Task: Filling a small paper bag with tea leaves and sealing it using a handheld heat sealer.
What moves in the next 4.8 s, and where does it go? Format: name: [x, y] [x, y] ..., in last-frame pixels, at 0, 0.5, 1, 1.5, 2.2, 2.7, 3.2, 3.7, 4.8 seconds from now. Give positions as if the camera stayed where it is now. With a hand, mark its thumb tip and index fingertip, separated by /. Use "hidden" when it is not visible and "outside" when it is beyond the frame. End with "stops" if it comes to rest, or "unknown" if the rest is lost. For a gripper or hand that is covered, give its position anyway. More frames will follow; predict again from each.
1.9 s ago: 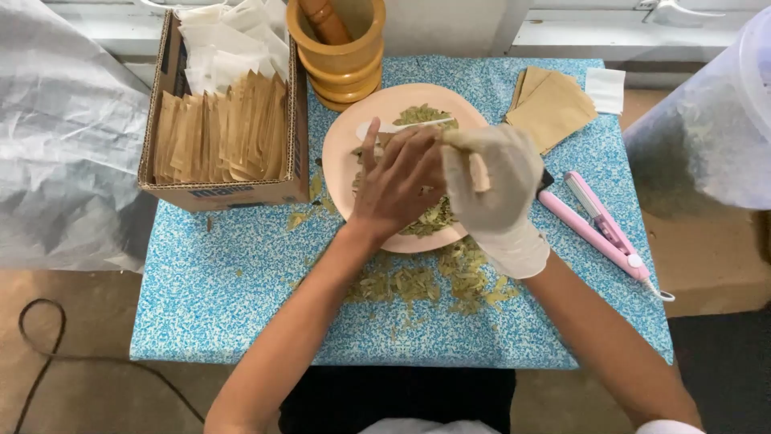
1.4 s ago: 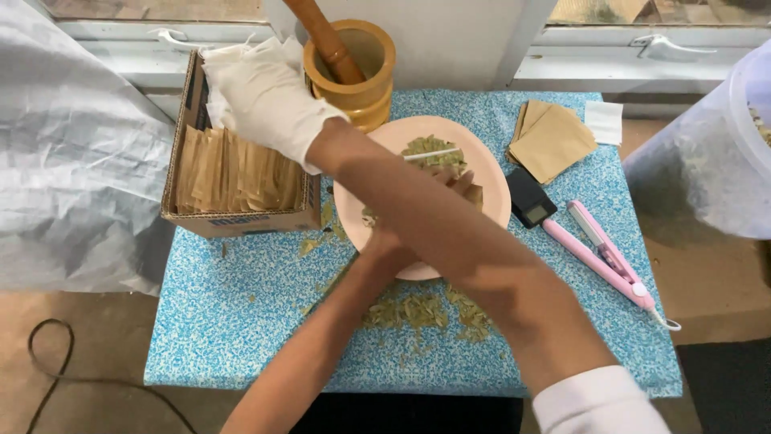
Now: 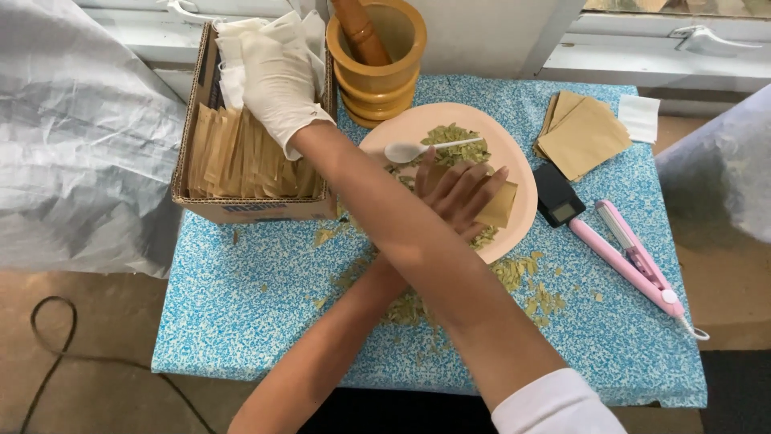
brown paper pouch: [492, 201] [492, 202] [497, 195] [482, 194] [481, 186] [479, 189] [490, 202] [505, 216] [500, 214]
white filled tea bag: hidden [247, 49] [251, 51] [476, 119] [533, 190] [525, 200] [536, 206] [537, 215] hidden
left hand: [483, 211]/[501, 172] [495, 211]/[502, 170] [482, 217]/[492, 176] [491, 212]/[492, 169] [480, 206]/[492, 160] [471, 205]/[493, 165] [476, 212]/[512, 174] [502, 237]/[520, 202] [495, 225]/[515, 195]
right hand: [266, 55]/[262, 72] [251, 52]/[257, 65] [257, 21]/[273, 39] [472, 128]/[483, 104] [536, 189]/[546, 179] [521, 197]/[521, 189] [517, 195]/[530, 180] [518, 204]/[510, 197] [499, 212]/[500, 220]

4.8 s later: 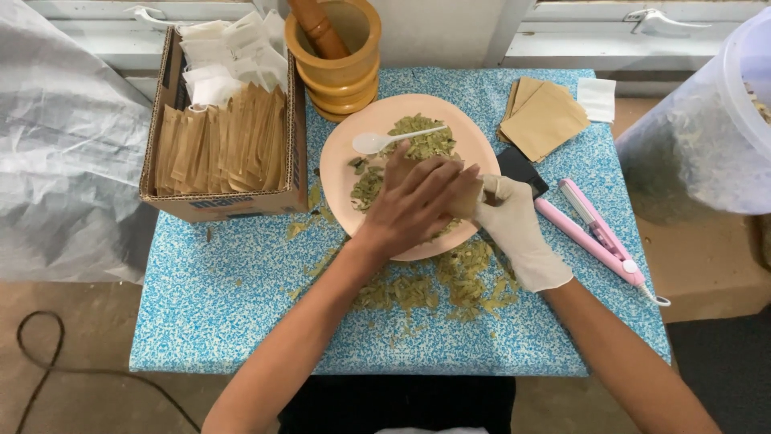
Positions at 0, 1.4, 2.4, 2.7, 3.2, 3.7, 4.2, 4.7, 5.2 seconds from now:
brown paper pouch: [458, 195] [469, 208] [475, 217] [473, 215] [469, 212] [467, 207] [455, 193] [441, 185] [438, 189]
left hand: [454, 207]/[468, 175] [467, 223]/[482, 180] [468, 218]/[472, 192] [466, 217]/[473, 192] [466, 211]/[470, 187] [465, 220]/[466, 185] [453, 208]/[456, 167] [455, 201]/[444, 142] [465, 215]/[450, 151]
right hand: [457, 194]/[458, 202] [452, 201]/[461, 204] [472, 199]/[481, 198] [450, 209]/[456, 211] [446, 206]/[457, 211] [457, 205]/[458, 204] [477, 198]/[469, 196] [485, 181]/[487, 168] [459, 193]/[460, 195]

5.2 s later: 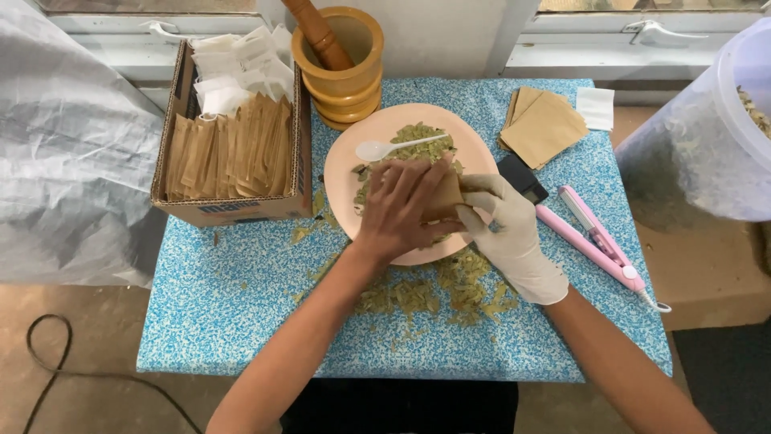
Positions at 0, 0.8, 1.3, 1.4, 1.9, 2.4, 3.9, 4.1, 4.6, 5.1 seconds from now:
brown paper pouch: [438, 195] [442, 198] [448, 202] [448, 202] [445, 199] [446, 201] [440, 205] [438, 198] [425, 191] [415, 195]
pink handheld heat sealer: [593, 239] [593, 239] [593, 239] [593, 239] [593, 239] [593, 239] [593, 239] [593, 239] [569, 228] [612, 201]
left hand: [466, 221]/[451, 159] [453, 205]/[450, 192] [449, 206]/[455, 195] [448, 203]/[457, 191] [439, 201]/[455, 177] [445, 208]/[459, 183] [444, 193]/[435, 189] [446, 200]/[441, 191] [433, 176]/[427, 179] [422, 175]/[408, 190]
right hand: [459, 199]/[460, 201] [467, 194]/[466, 193] [464, 196]/[467, 184] [463, 196]/[469, 183] [458, 200]/[465, 191] [450, 211]/[452, 213] [468, 196]/[466, 205] [468, 193]/[464, 203] [533, 225]/[574, 180] [595, 208]/[615, 184]

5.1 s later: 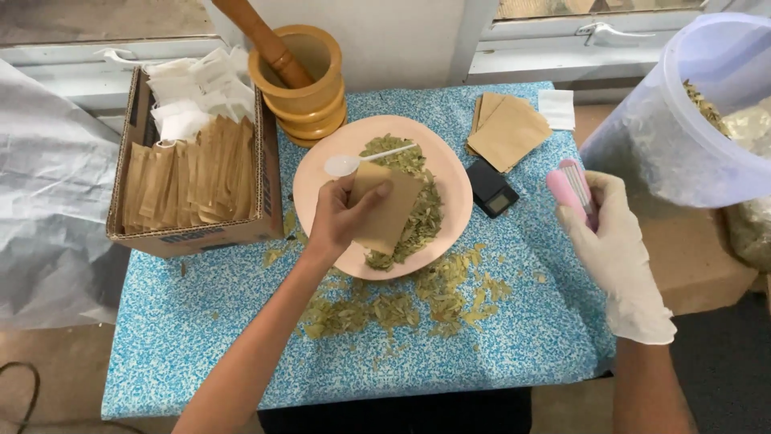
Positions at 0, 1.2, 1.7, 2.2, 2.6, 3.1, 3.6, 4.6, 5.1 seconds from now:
brown paper pouch: [383, 207] [400, 208] stops
pink handheld heat sealer: [575, 199] [429, 211] stops
left hand: [388, 188]/[377, 203] [400, 210]/[401, 203] [395, 208]/[399, 204] [395, 208]/[401, 202] [396, 206]/[402, 203] [398, 208]/[404, 204] [401, 209]/[402, 211] [408, 214]/[409, 208] [406, 214]/[408, 208]
right hand: [560, 207]/[578, 182] [410, 228]/[425, 200] [404, 228]/[430, 215] [409, 225]/[435, 216] [415, 220]/[440, 218] stops

